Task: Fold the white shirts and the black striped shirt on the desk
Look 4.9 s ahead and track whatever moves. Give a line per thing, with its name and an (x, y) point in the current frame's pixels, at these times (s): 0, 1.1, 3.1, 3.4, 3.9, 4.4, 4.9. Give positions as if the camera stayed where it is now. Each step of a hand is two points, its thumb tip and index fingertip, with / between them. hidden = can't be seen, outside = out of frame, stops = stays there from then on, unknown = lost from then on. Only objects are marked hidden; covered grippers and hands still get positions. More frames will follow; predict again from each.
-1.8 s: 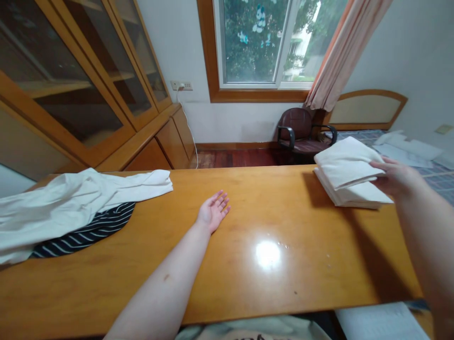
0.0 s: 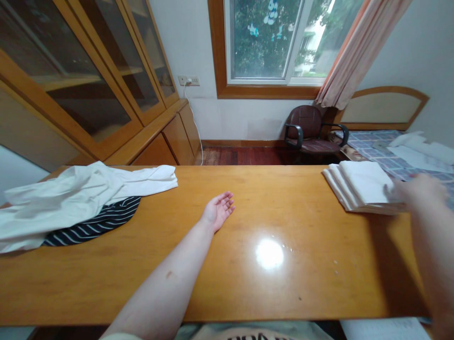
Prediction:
white long-sleeved button-up shirt: (82, 195) (82, 195) (88, 198) (89, 199) (87, 195) (127, 190) (196, 198)
left hand: (223, 197)/(228, 193) (222, 196)/(224, 193) (129, 191)/(121, 189) (135, 201)/(107, 200) (98, 205)/(90, 198) (166, 200)/(167, 192) (231, 209)/(238, 201)

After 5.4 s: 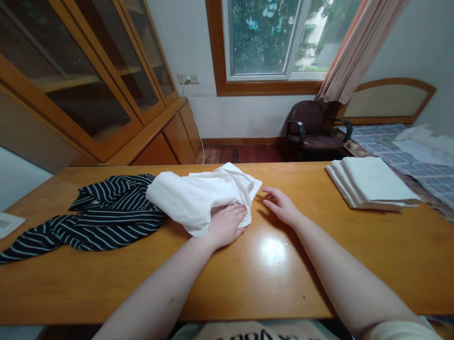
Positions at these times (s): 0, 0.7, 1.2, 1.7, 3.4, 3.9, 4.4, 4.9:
white long-sleeved button-up shirt: (204, 196) (215, 196) (222, 203) (227, 208) (235, 218) (236, 217) (233, 218) (233, 220)
left hand: (244, 228)/(249, 213) (209, 207)/(210, 191) (223, 210)/(225, 211) (252, 240)/(257, 235) (190, 206)/(186, 198) (216, 206)/(219, 204) (191, 197)/(194, 194) (212, 221)/(207, 192)
right hand: (265, 202)/(260, 190) (254, 214)/(248, 206) (256, 209)/(249, 207) (259, 208)/(255, 203) (288, 194)/(285, 193) (280, 192)/(279, 187) (285, 190)/(287, 190) (246, 250)/(237, 215)

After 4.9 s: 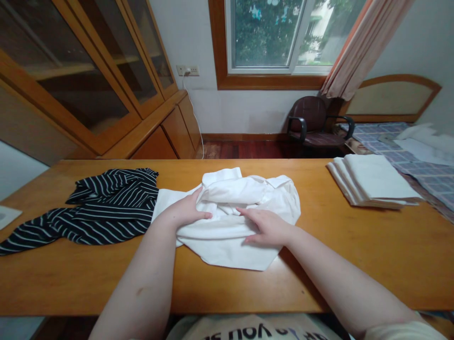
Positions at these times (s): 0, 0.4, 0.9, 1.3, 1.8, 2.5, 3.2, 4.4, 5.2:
white long-sleeved button-up shirt: (233, 215) (234, 213) (235, 203) (234, 200) (240, 196) stops
left hand: (212, 216)/(207, 187) (202, 203)/(203, 196) (191, 197)/(198, 190) (191, 193)/(192, 187) (195, 193)/(191, 177) (239, 220)/(245, 217) (220, 212)/(220, 196) (201, 221)/(203, 193) (177, 195)/(187, 195)
right hand: (246, 245)/(237, 211) (252, 217)/(254, 223) (279, 191)/(290, 196) (288, 185)/(298, 192) (313, 180)/(318, 177) (268, 202)/(261, 199) (288, 189)/(294, 196) (277, 195)/(280, 196) (258, 217)/(257, 216)

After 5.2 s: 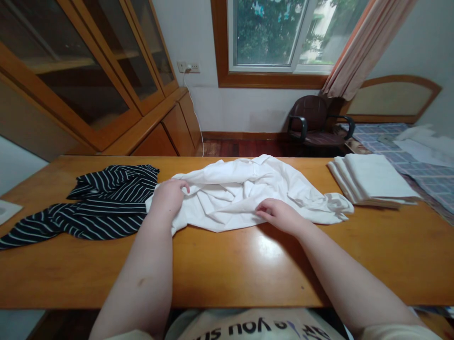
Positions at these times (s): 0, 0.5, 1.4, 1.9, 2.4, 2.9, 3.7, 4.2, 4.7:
white long-sleeved button-up shirt: (243, 193) (245, 191) (244, 185) (245, 190) (243, 205) (243, 207) (240, 208) (236, 205) (235, 201)
left hand: (179, 192)/(189, 191) (167, 185)/(168, 173) (206, 193)/(208, 188) (209, 192)/(209, 196) (223, 226)/(222, 231) (228, 206)/(227, 190) (221, 200)/(223, 191) (205, 198)/(208, 186) (209, 193)/(216, 186)
right hand: (259, 214)/(257, 213) (254, 225)/(247, 212) (275, 195)/(273, 197) (272, 192)/(277, 203) (269, 193)/(273, 203) (259, 210)/(265, 193) (260, 203)/(263, 185) (261, 203)/(262, 187) (259, 205)/(258, 192)

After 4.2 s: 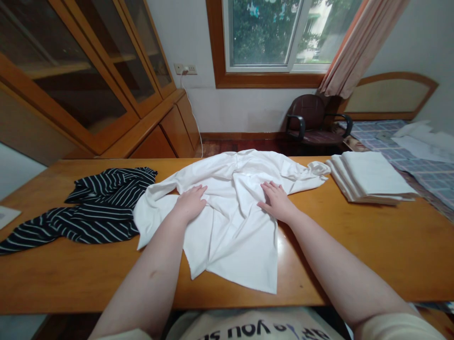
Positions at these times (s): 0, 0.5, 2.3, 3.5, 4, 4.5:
white long-sleeved button-up shirt: (234, 206) (233, 201) (235, 198) (234, 202) (238, 213) (241, 215)
right hand: (259, 203)/(259, 186) (257, 205)/(256, 192) (279, 187)/(281, 188) (283, 186)/(287, 190) (295, 189)/(302, 193) (297, 188)/(303, 193)

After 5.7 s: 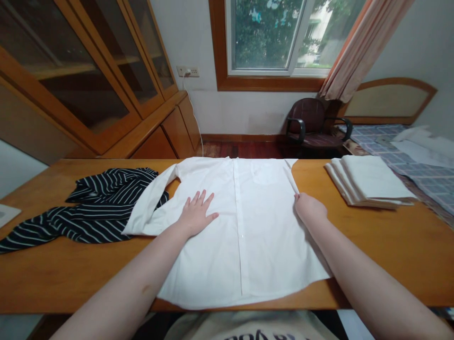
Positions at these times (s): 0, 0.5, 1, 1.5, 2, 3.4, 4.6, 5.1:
white long-sleeved button-up shirt: (238, 225) (240, 229) (238, 234) (239, 236) (238, 239) stops
left hand: (217, 213)/(212, 195) (253, 200)/(249, 183) (253, 207)/(246, 189) unknown
right hand: (297, 195)/(300, 202) (301, 205)/(303, 212) (309, 219)/(307, 223) (258, 193)/(263, 178) unknown

